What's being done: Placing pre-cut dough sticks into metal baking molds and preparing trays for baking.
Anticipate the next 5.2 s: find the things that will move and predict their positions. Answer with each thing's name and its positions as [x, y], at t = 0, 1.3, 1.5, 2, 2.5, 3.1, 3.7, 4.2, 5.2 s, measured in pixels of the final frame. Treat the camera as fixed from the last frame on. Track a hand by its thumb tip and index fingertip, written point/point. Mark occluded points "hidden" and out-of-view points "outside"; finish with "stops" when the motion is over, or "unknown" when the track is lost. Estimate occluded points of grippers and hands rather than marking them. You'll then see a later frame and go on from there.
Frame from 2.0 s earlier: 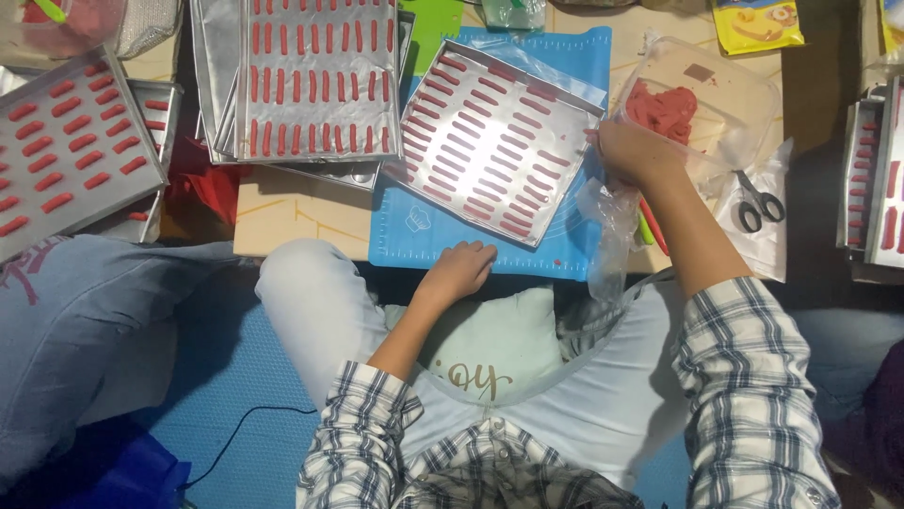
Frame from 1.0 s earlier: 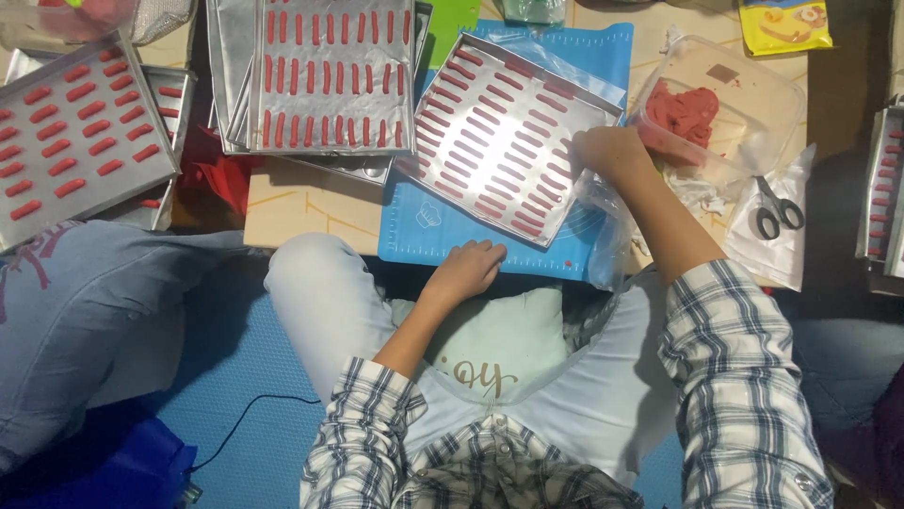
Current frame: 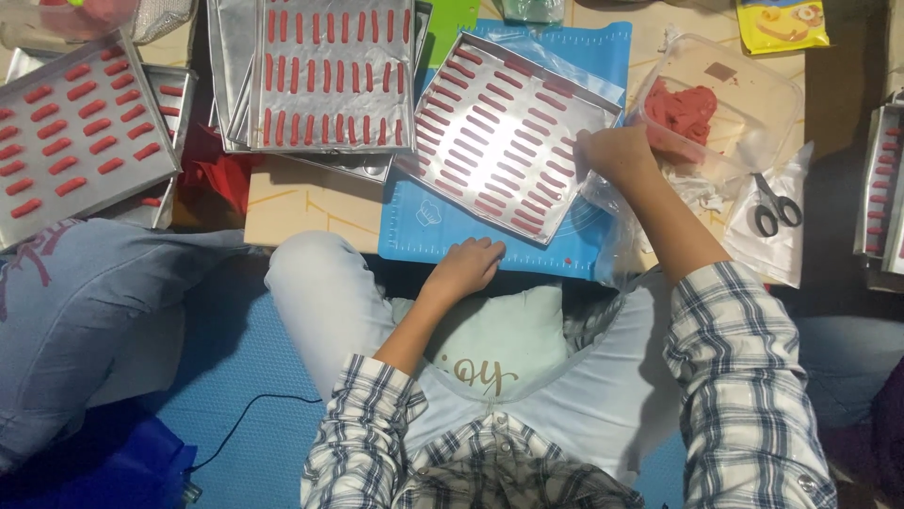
clear piping bag with red dough: [607, 195] [604, 195] [602, 194] [602, 206] [496, 284] [497, 264] [504, 264] [505, 266] [549, 231]
left hand: [494, 261]/[501, 251] [494, 258]/[503, 249] [494, 258]/[503, 248] [496, 254]/[502, 248] [525, 271]/[533, 247] [511, 240]/[514, 247] [514, 244]/[493, 259] [515, 251]/[492, 265] [529, 239]/[540, 235]
right hand: [598, 147]/[592, 149] [596, 151]/[595, 144] [591, 146]/[592, 146] [592, 156]/[595, 145] [509, 206]/[498, 201] [477, 219]/[470, 199] [474, 206]/[475, 213] [471, 206]/[474, 221] [541, 169]/[541, 172]

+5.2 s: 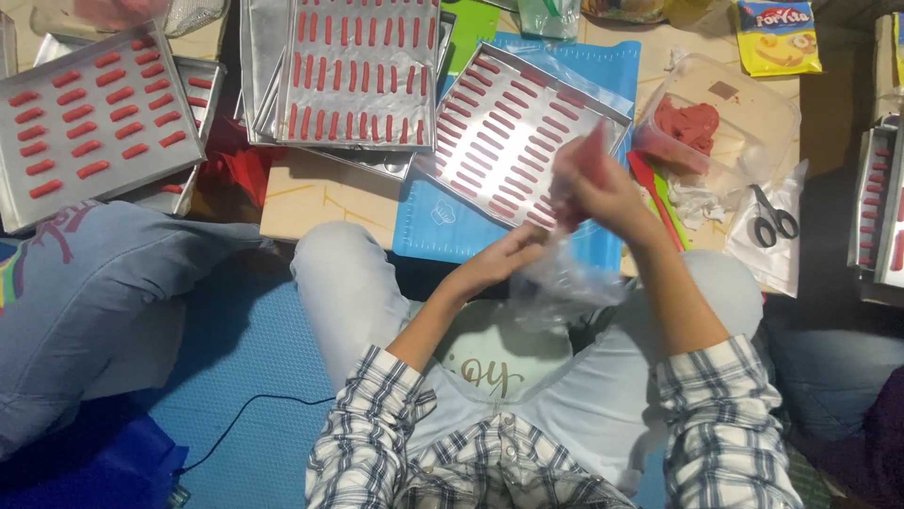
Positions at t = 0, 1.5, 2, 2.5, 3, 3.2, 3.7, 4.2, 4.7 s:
clear piping bag with red dough: [562, 238] [617, 209] [613, 209] [616, 207] [617, 208] [617, 208] [623, 207] stops
left hand: [539, 246]/[550, 243] [513, 272]/[525, 245] stops
right hand: [557, 177]/[556, 180] [606, 167]/[615, 167] [619, 174]/[613, 166] [625, 176]/[614, 168] [624, 173]/[616, 169] [626, 171]/[615, 171] [617, 161]/[619, 157] [637, 165]/[627, 159] [637, 170]/[627, 166]

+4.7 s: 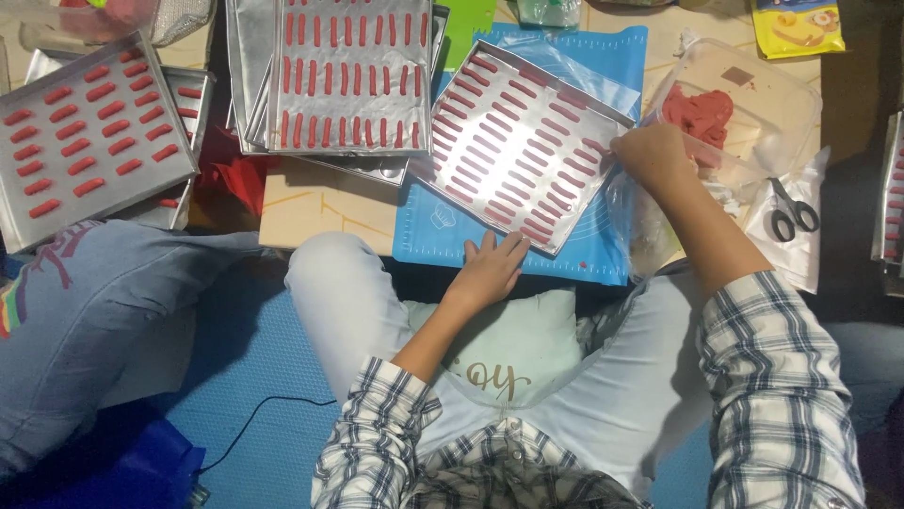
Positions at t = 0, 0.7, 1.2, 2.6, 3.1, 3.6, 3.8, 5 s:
clear piping bag with red dough: [633, 201] [636, 208] [643, 224] [639, 215] [646, 232] [634, 213] [629, 213] [642, 211]
left hand: [515, 269]/[526, 240] [514, 269]/[524, 242] [510, 266]/[514, 251] [506, 271]/[511, 261] stops
right hand: [641, 158]/[630, 154] [632, 163]/[636, 162] [639, 162]/[631, 157] [606, 158]/[619, 161] [598, 187]/[612, 195] [621, 163]/[619, 151] [611, 166]/[610, 159] [613, 167]/[613, 170]

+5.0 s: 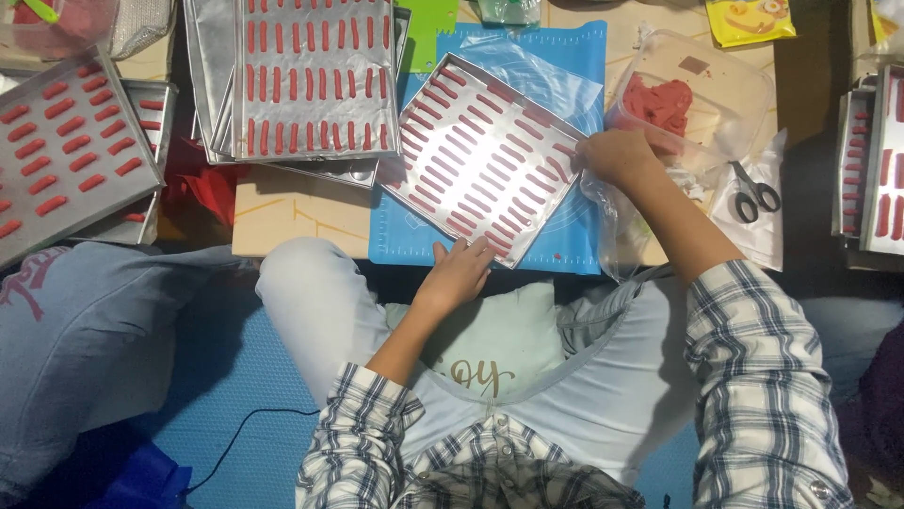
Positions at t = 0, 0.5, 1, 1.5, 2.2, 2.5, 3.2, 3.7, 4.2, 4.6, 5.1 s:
clear piping bag with red dough: [607, 201] [602, 203] [599, 201] [650, 223] [743, 208] stops
red silicone spatula: [654, 227] [654, 227] [654, 227] [654, 227] [611, 175] [613, 194] [601, 117] [571, 167] [564, 183] [571, 182] [572, 182]
left hand: [485, 271]/[490, 257] [485, 269]/[489, 258] [482, 263]/[482, 255] [445, 251]/[448, 233] [463, 259]/[468, 253] [448, 255]/[457, 252] stops
right hand: [584, 159]/[584, 162] [578, 162]/[589, 166] [577, 158]/[593, 155] [627, 181]/[633, 175] [629, 197]/[631, 190] [618, 222]/[625, 218] [646, 161]/[634, 143] [563, 162]/[574, 167] [571, 187]/[569, 190] stops

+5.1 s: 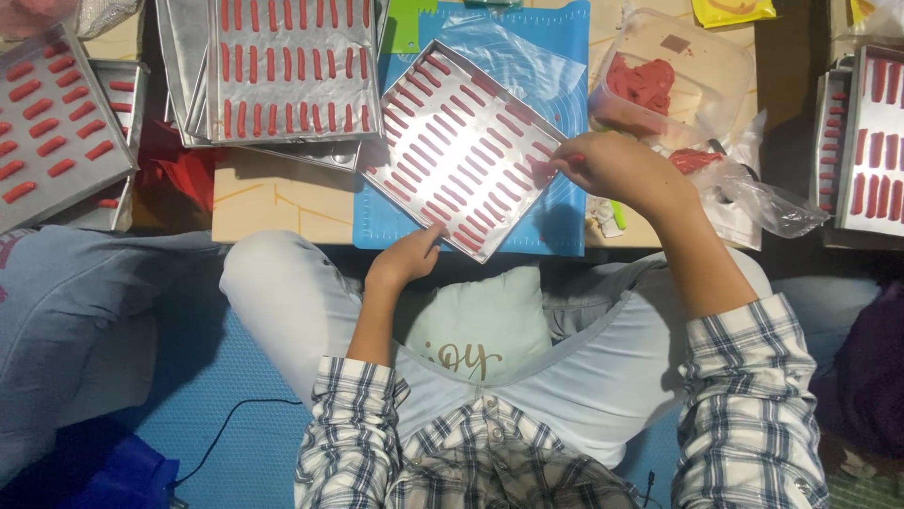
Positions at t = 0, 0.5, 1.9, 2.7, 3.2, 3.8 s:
red silicone spatula: [565, 161] [577, 143] [582, 157] [572, 156] [570, 149] [562, 157]
right hand: [567, 166]/[561, 165] [579, 151]/[573, 146] [575, 161]/[581, 161] [572, 161]/[568, 163] [572, 151]/[574, 153] [560, 160]/[566, 162]

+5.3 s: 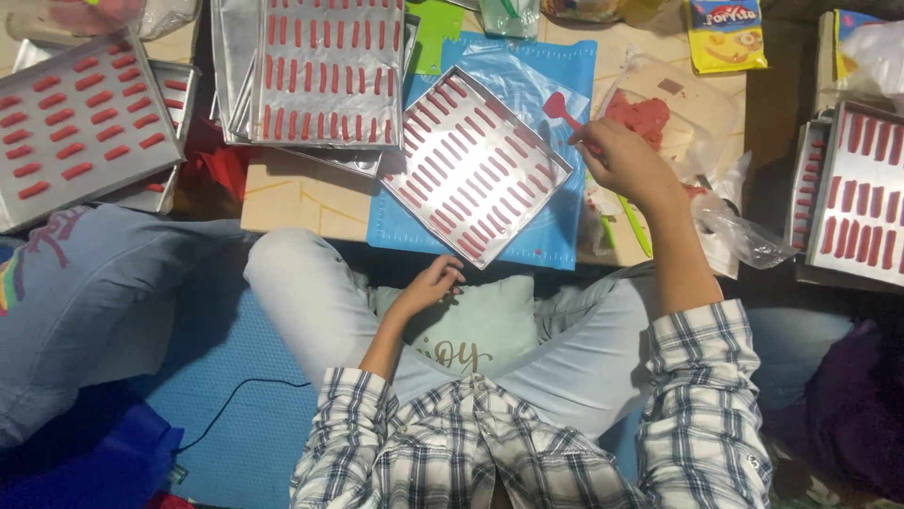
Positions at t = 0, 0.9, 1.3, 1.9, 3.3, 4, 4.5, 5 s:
metal baking tray with red dough sticks: [476, 167] [485, 170] [495, 176] [491, 278] [419, 124] [343, 136] [312, 139] [291, 163]
red silicone spatula: [576, 127] [529, 131] stops
foil-lined metal tray with red dough sticks: [331, 65] [331, 65] [331, 65] [336, 90] [275, 138] [336, 144] [294, 150] [275, 174]
left hand: [455, 272]/[462, 265] [465, 277]/[467, 270] [409, 243]/[414, 231] [273, 141]/[274, 131] [277, 197]/[266, 174] [294, 227]/[283, 208] [252, 248]/[242, 230] [241, 257]/[228, 238]
right hand: [581, 152]/[576, 141] [556, 154]/[561, 152] [573, 169]/[578, 165] [574, 302]/[569, 299] [525, 177]/[518, 180] [446, 147]/[448, 140] [435, 118]/[441, 110] [409, 141]/[425, 120]

